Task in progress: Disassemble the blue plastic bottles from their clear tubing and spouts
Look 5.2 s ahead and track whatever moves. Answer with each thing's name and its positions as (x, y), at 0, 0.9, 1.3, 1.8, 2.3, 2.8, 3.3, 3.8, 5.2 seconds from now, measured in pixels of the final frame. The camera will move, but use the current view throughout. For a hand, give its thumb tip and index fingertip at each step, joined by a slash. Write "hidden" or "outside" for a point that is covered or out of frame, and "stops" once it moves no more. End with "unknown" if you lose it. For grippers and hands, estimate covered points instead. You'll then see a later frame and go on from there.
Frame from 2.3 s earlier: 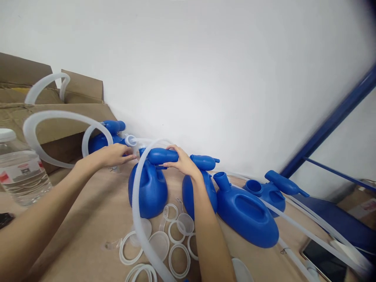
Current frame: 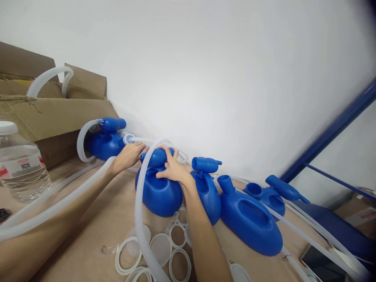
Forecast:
blue plastic bottle with spout: (159, 190) (164, 185) (162, 183) (163, 184) (163, 184) (164, 173) (164, 185) (163, 185) (166, 182)
clear corrugated tube with clip: (53, 210) (44, 204) (43, 205) (42, 205) (16, 200) (36, 219) (36, 219) (51, 246) hidden
white plastic ring: (141, 150) hidden hidden hidden hidden (175, 224) (170, 245) stops
left hand: (148, 148)/(142, 154) (151, 148)/(136, 155) (148, 148)/(137, 157) (149, 147)/(139, 156) (147, 153)/(126, 162) (180, 217)/(173, 217) unknown
right hand: (157, 177)/(158, 149) (161, 174)/(161, 147) (162, 172)/(160, 147) (163, 172)/(159, 148) (164, 173)/(161, 148) (164, 173)/(161, 148) (165, 174)/(161, 149) (165, 174)/(163, 145) (165, 169)/(167, 145)

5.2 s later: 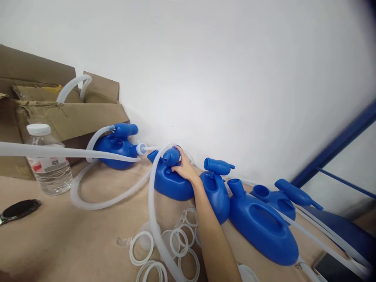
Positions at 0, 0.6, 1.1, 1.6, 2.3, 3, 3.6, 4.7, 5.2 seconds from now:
blue plastic bottle with spout: (116, 151) (116, 151) (116, 151) (116, 151) (116, 151) (116, 151) (128, 153) (123, 152) (123, 152)

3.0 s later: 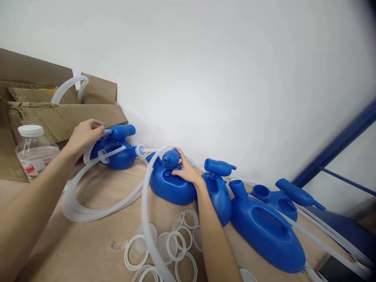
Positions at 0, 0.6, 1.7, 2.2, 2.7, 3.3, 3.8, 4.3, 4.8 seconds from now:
left hand: (105, 129)/(106, 128) (119, 133)/(106, 131) (121, 137)/(113, 129) (122, 137)/(113, 127) (116, 135)/(106, 135) (119, 135)/(109, 130) (120, 136)/(109, 128) (110, 137)/(101, 133) (135, 140)/(131, 146)

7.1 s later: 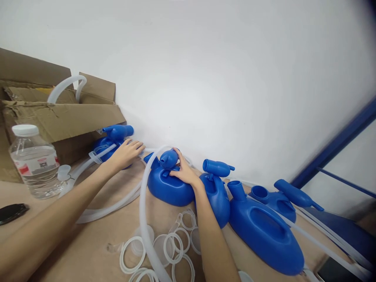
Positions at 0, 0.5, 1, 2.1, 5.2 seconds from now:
blue plastic bottle with spout: (170, 186) (169, 185) (169, 186) (175, 188) (180, 183)
blue plastic bottle with spout: (111, 149) (112, 151) (112, 151) (111, 151) (119, 162)
clear corrugated tube with white cap: (150, 150) (150, 151) (151, 150) (149, 149) (375, 184)

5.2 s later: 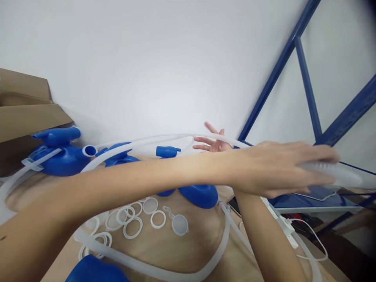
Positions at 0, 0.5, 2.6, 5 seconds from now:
blue plastic bottle with spout: (62, 158) (62, 158) (63, 153) (64, 171)
clear corrugated tube with white cap: (235, 143) (229, 127) (173, 182) (173, 182)
clear lid with ring and strap: hidden hidden (82, 136) (93, 149)
white plastic ring: (90, 151) (90, 151) (64, 156) (31, 173)
left hand: (307, 189)/(296, 184) (180, 199)/(191, 198) (69, 160)/(71, 154) (78, 148)/(69, 141)

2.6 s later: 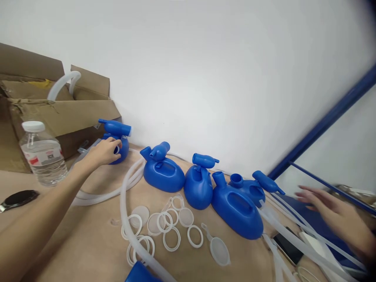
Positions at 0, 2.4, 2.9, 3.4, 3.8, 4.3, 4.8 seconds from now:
blue plastic bottle with spout: (115, 146) (116, 164) stops
clear lid with ring and strap: (130, 132) (138, 146) (137, 152) (137, 152) (138, 152) (143, 168) (142, 171)
white plastic ring: (117, 149) (100, 164) stops
left hand: (118, 152)/(119, 148) (129, 144)/(121, 135) stops

